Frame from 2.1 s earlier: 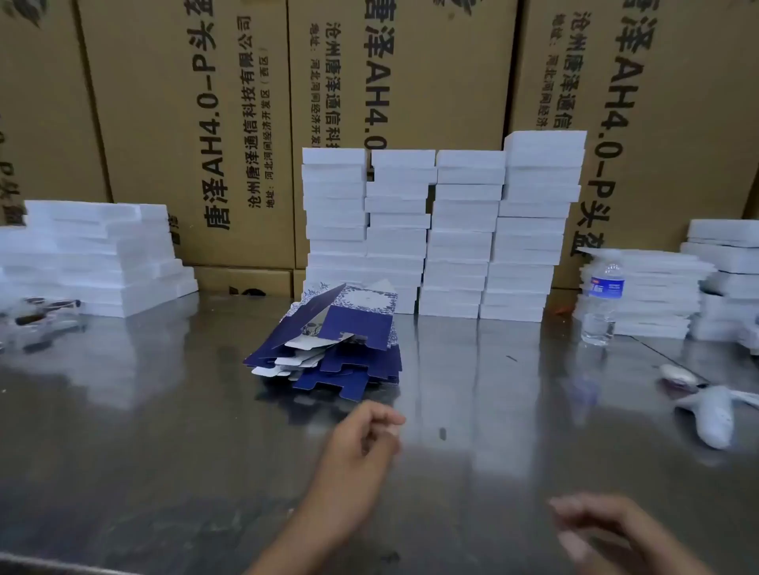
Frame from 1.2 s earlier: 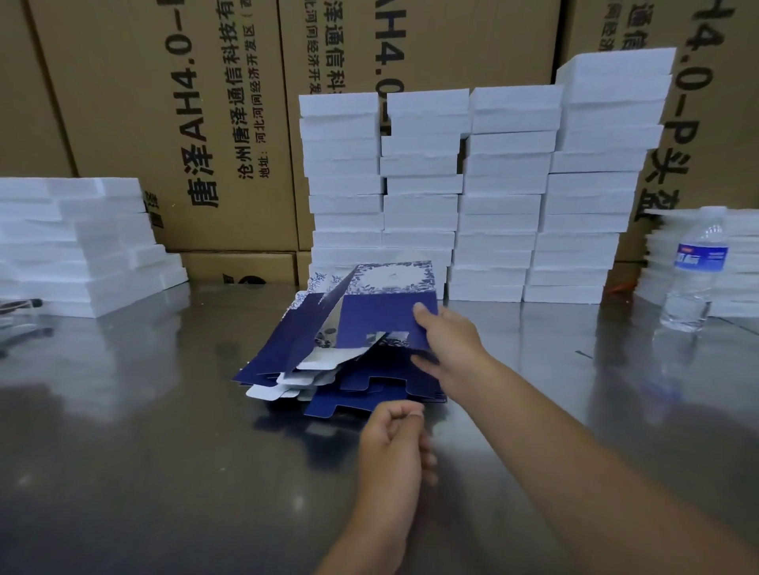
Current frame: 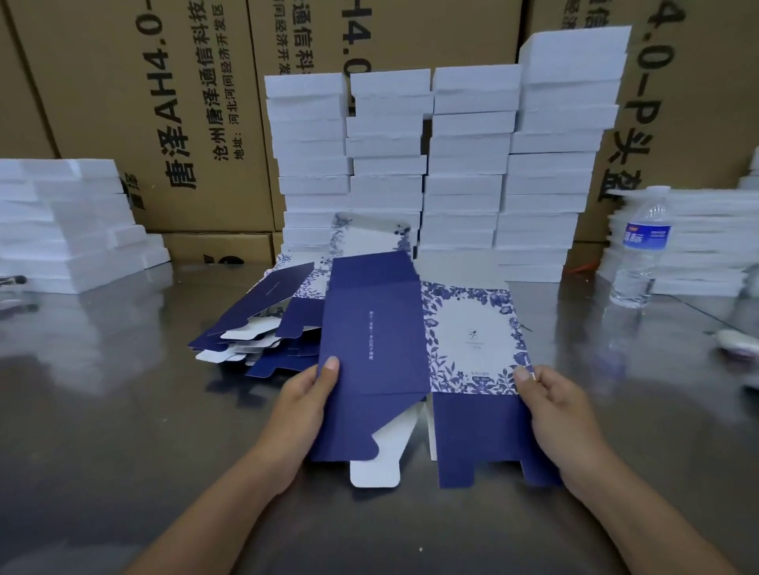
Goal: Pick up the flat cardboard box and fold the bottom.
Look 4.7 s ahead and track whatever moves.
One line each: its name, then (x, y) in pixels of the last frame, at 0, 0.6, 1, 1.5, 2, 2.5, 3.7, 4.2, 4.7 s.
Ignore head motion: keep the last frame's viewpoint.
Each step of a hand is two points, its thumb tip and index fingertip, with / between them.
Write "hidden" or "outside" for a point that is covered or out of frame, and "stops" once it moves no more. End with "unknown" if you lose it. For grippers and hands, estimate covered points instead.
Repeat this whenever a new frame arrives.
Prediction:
blue floral cardboard box: (421, 350) (427, 350) (422, 371) (419, 384) (418, 402) (419, 413) (426, 376) (457, 406) (431, 411)
left hand: (336, 356)/(360, 371) (330, 341)/(355, 365) (327, 342)/(341, 371) (325, 344)/(342, 368) (327, 343)/(353, 362) (325, 338)/(350, 363) (329, 324)/(388, 339) (383, 369)/(382, 353) (358, 354)/(364, 348)
right hand: (513, 367)/(511, 395) (521, 357)/(501, 380) (520, 359)/(506, 379) (517, 361)/(503, 380) (508, 362)/(506, 394) (516, 363)/(504, 382) (499, 367)/(488, 382) unknown

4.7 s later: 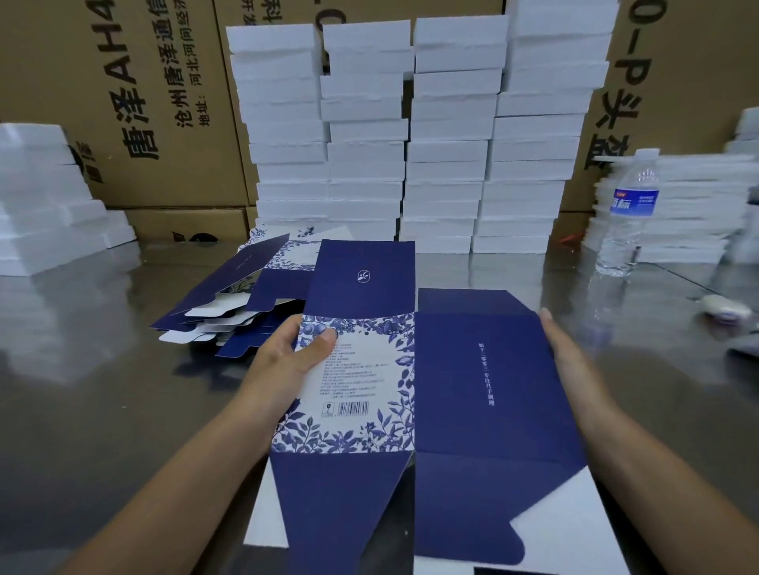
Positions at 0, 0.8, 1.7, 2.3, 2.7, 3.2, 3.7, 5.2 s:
blue floral cardboard box: (415, 385) (407, 371) (407, 340) (399, 332) (401, 314) (412, 302) (399, 302) (390, 316)
left hand: (336, 328)/(342, 321) (295, 313)/(319, 337) (300, 309)/(329, 327) (294, 309)/(324, 327) (294, 313)/(325, 330) (309, 318)/(343, 333) (320, 312)/(346, 327) (363, 356)/(344, 328)
right hand: (528, 308)/(494, 330) (504, 332)/(489, 359) (509, 325)/(502, 361) (503, 327)/(498, 367) (505, 321)/(492, 357) (513, 325)/(507, 361) (457, 361)/(474, 305) (478, 345)/(451, 363)

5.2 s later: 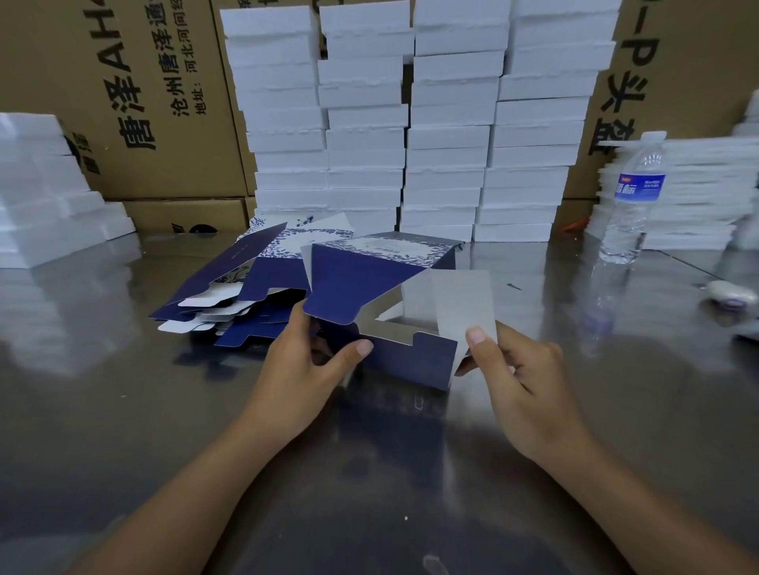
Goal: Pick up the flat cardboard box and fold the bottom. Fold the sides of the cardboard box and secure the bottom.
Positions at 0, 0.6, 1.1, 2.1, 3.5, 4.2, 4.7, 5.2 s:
blue floral cardboard box: (389, 302) (388, 305) (410, 302) (469, 250) (446, 251) (435, 277) (438, 283) (423, 307)
left hand: (363, 343)/(343, 315) (347, 334)/(338, 310) (343, 319)/(352, 316) (408, 309)/(421, 344) (449, 347)/(440, 364) (398, 324)/(405, 362) (377, 323)/(372, 367) (419, 312)/(365, 260)
right hand: (479, 330)/(451, 349) (469, 323)/(453, 343) (447, 341)/(468, 344) (496, 307)/(487, 345) (447, 336)/(459, 382) (475, 318)/(477, 368) (484, 325)/(501, 338) (431, 363)/(478, 265)

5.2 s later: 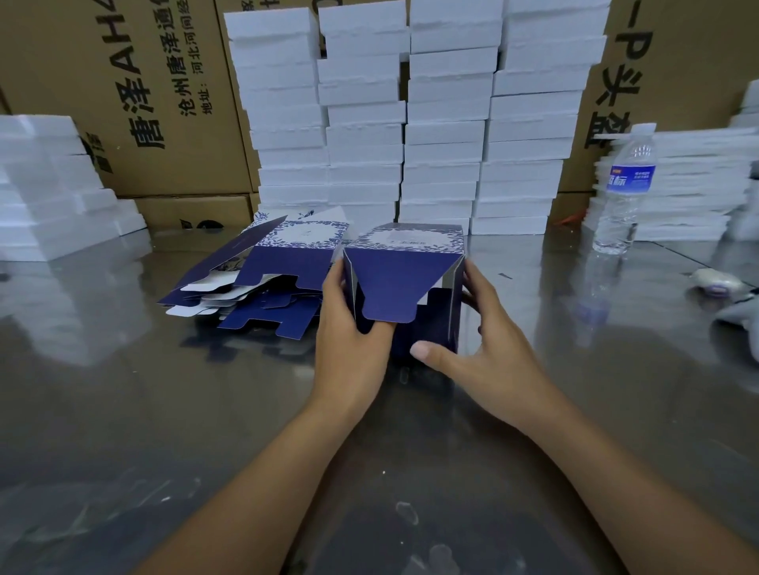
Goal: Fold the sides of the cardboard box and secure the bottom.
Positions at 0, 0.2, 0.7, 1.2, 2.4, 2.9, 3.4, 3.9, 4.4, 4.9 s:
blue floral cardboard box: (404, 287) (399, 291) (420, 295) (430, 296) (418, 293) (402, 291) (404, 289) (446, 296) (461, 305) (455, 315)
left hand: (400, 291)/(353, 245) (392, 277)/(349, 257) (418, 277)/(389, 262) (426, 279)/(401, 268) (381, 273)/(375, 268) (356, 265)/(357, 266) (332, 256)/(341, 276) (372, 271)/(382, 259) (437, 321)/(404, 271) (418, 307)/(387, 299)
right hand: (409, 337)/(458, 249) (461, 294)/(452, 260) (446, 308)/(472, 282) (480, 288)/(497, 322) (454, 329)/(485, 365) (446, 344)/(473, 369) (441, 344)/(468, 355) (482, 309)/(489, 257) (498, 261)/(494, 268) (489, 263)/(490, 284)

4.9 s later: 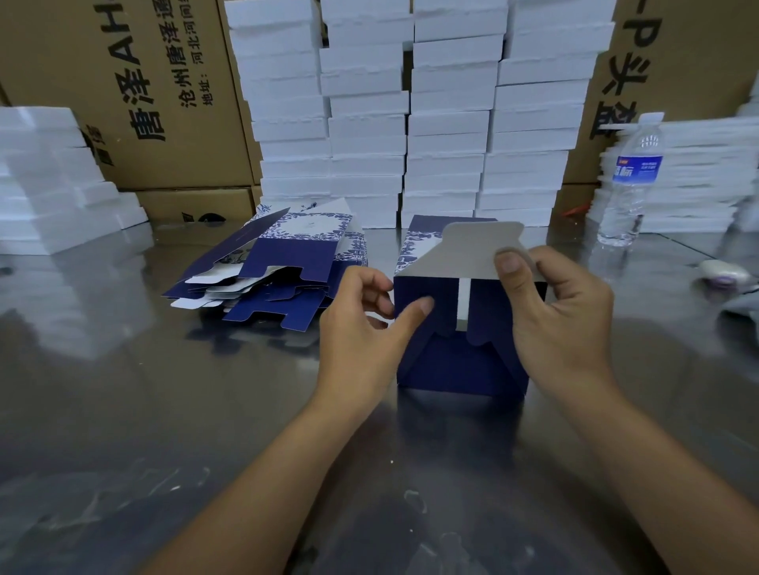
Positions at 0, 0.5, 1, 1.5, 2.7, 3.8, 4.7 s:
blue floral cardboard box: (464, 306) (461, 307) (465, 301) (470, 302) (478, 301) (462, 299) (439, 312)
left hand: (425, 298)/(394, 290) (407, 286)/(374, 329) (419, 313)/(388, 349) (424, 334)/(392, 362) (428, 366)/(404, 376) (408, 283)/(401, 255) (428, 286)/(427, 284)
right hand: (499, 252)/(500, 273) (484, 255)/(497, 281) (491, 253)/(492, 274) (497, 249)/(504, 284) (528, 236)/(536, 292) (473, 282)/(486, 260) (459, 281)/(450, 273)

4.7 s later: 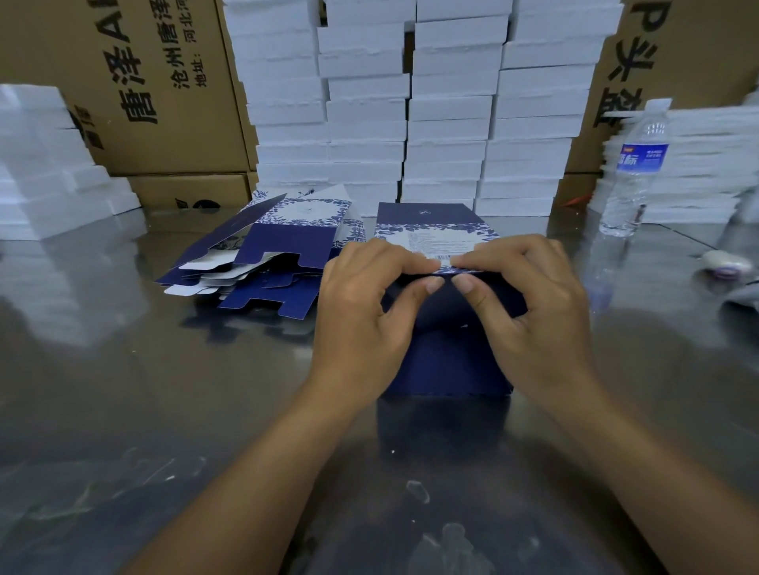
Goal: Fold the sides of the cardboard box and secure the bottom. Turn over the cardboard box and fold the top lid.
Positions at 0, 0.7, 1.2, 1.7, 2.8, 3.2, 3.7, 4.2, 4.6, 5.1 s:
blue floral cardboard box: (442, 299) (441, 295) (443, 293) (433, 288) (427, 286) (435, 286) (431, 288) (422, 278) (406, 256) (420, 251)
left hand: (432, 272)/(431, 270) (424, 268)/(425, 262) (416, 262)/(415, 263) (397, 252)/(400, 245) (417, 289)/(372, 212) (405, 281)/(390, 237) (371, 241)/(369, 207) (336, 232)/(366, 217) (306, 253)/(335, 233) (319, 257)/(349, 253)
right hand: (464, 267)/(454, 259) (475, 261)/(466, 259) (478, 260)/(476, 251) (487, 258)/(486, 247) (448, 291)/(478, 236) (461, 284)/(491, 243) (520, 248)/(501, 245) (488, 259)/(487, 250) (489, 263)/(510, 239) (498, 248)/(489, 240)

